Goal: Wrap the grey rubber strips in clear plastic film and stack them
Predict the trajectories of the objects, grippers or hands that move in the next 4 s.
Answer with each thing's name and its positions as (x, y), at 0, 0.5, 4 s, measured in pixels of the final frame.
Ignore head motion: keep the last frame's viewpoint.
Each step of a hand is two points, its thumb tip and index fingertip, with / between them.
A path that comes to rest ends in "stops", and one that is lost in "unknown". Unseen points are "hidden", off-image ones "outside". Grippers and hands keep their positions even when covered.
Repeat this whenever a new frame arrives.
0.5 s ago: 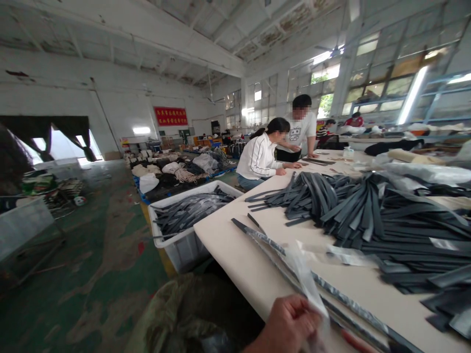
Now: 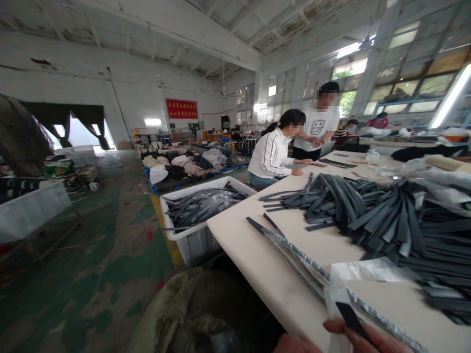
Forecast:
clear plastic film sleeve: (334, 317) (321, 333) (301, 276)

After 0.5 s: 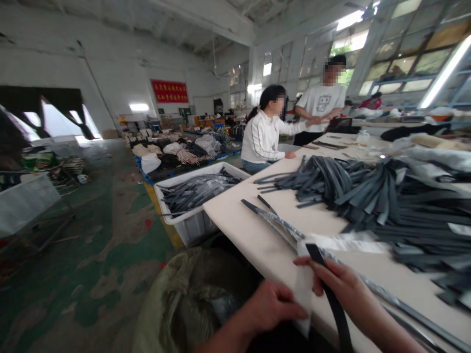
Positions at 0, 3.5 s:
clear plastic film sleeve: (303, 284) (289, 242)
right hand: (306, 256)/(295, 258) (342, 314)/(332, 333)

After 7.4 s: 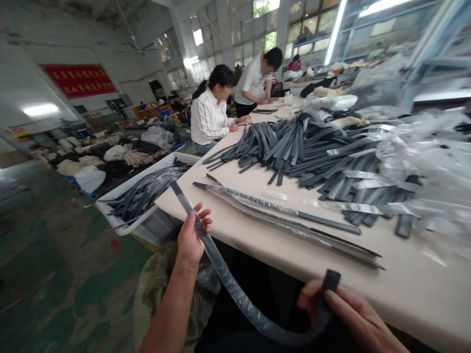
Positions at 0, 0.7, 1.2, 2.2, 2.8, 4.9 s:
grey rubber strip: (247, 309) (335, 325) (310, 341) (309, 203) (314, 208) (317, 191)
clear plastic film sleeve: (247, 309) (335, 325) (310, 341) (309, 203) (314, 208) (317, 191)
left hand: (196, 212)/(203, 207) (300, 270)/(303, 282) (252, 251)/(256, 252) (279, 193)/(276, 190) (281, 201)/(280, 197) unknown
right hand: (320, 279)/(298, 289) (310, 235)/(288, 234) (406, 235)/(377, 231) (386, 238)/(378, 229) (382, 242)/(373, 231) unknown

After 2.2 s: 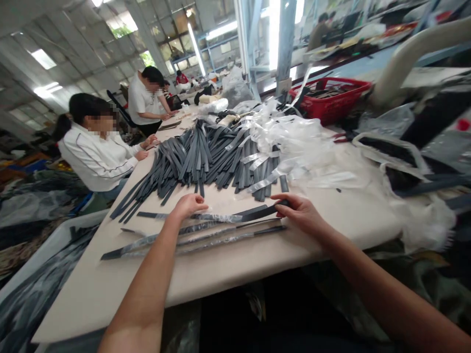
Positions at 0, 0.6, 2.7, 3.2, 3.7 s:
grey rubber strip: (213, 217) (219, 218) (175, 237) stops
clear plastic film sleeve: (213, 217) (219, 218) (175, 237) stops

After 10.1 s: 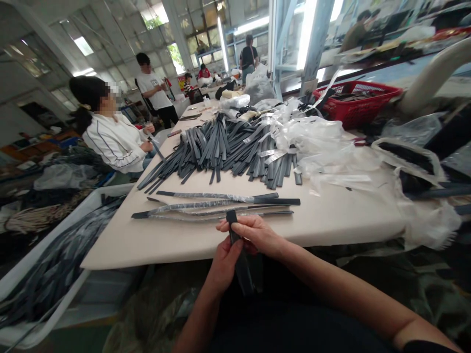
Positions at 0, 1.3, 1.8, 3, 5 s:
grey rubber strip: (245, 279) (211, 220) (204, 221) stops
clear plastic film sleeve: (245, 279) (211, 220) (204, 221) stops
clear plastic film sleeve: hidden (282, 152) (272, 152) (287, 193) (121, 256)
left hand: (241, 239)/(249, 243) (142, 195)/(140, 199) (201, 225)/(200, 220) (276, 223)/(277, 228) (143, 251)/(156, 254)
right hand: (231, 225)/(221, 232) (304, 172)/(299, 164) (269, 160)/(270, 155) (278, 220)/(268, 218) (237, 167)/(235, 170)

